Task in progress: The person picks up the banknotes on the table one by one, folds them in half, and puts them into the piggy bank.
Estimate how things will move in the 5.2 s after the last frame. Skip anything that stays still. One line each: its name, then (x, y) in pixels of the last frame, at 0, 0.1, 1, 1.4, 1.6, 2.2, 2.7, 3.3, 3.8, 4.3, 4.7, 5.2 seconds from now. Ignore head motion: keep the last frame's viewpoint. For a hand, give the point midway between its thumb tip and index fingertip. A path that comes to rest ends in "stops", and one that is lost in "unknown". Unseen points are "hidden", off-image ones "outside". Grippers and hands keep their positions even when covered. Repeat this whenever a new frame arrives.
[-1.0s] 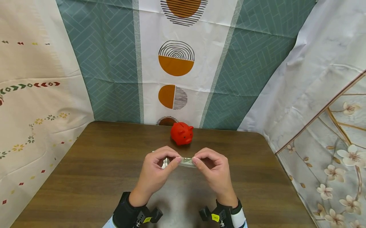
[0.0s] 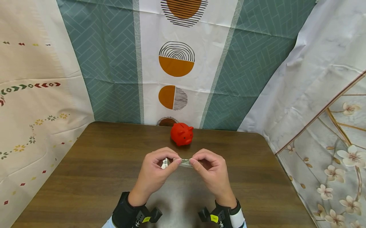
pale green banknote: (185, 162) (186, 163) (186, 163) (186, 164) (186, 165) (186, 163) (184, 163) (185, 166) (184, 164) (184, 163) (184, 160) (186, 154)
right hand: (189, 163) (189, 163) (188, 164) (186, 165) (186, 165) (186, 157) (182, 161) (184, 163) (187, 160) (191, 159) (192, 156) (186, 158)

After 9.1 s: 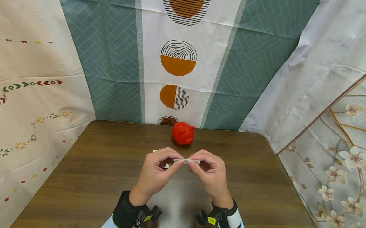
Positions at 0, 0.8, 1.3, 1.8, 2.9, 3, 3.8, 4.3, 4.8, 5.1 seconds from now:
left hand: (182, 163) (182, 162) (179, 159) (178, 158) (181, 161) (182, 160) (179, 152) (179, 156) stops
right hand: (187, 163) (187, 162) (189, 160) (190, 159) (186, 159) (187, 159) (192, 157) stops

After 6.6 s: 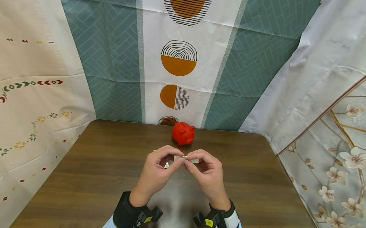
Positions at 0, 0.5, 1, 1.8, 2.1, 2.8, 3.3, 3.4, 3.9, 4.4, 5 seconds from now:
pale green banknote: (186, 159) (187, 159) (186, 156) (187, 156) (186, 158) (186, 162) (187, 163) (187, 163) (187, 159) (189, 157) (191, 150)
left hand: (182, 160) (182, 161) (179, 155) (178, 158) (178, 157) (181, 163) (183, 164) (183, 163) (183, 161) (180, 159) (178, 147)
right hand: (185, 162) (187, 162) (191, 159) (193, 159) (192, 158) (188, 162) (185, 164) (184, 163) (186, 161) (192, 157) (197, 150)

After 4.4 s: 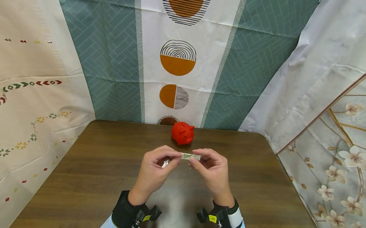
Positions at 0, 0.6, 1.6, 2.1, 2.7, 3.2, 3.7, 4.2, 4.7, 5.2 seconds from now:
pale green banknote: (188, 156) (191, 150) (191, 119) (189, 119) (188, 122) (186, 124) hidden hidden hidden hidden
left hand: (179, 158) (177, 146) (182, 130) (181, 131) (181, 131) (181, 131) (181, 131) (181, 131) (180, 131) (169, 133)
right hand: (191, 157) (196, 150) (191, 119) (189, 119) (188, 121) (185, 123) (183, 125) (181, 127) (181, 128) (182, 130)

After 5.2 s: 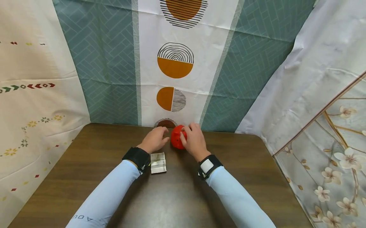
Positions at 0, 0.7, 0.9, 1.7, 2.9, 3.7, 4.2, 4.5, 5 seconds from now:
pale green banknote: (158, 163) (158, 166) (158, 166) (166, 161) (187, 154) (191, 160) stops
left hand: (167, 136) (158, 159) (157, 160) (164, 152) (173, 154) stops
right hand: (180, 133) (163, 165) (163, 167) (167, 157) (199, 151) (207, 159) (207, 160) (207, 159) (207, 155)

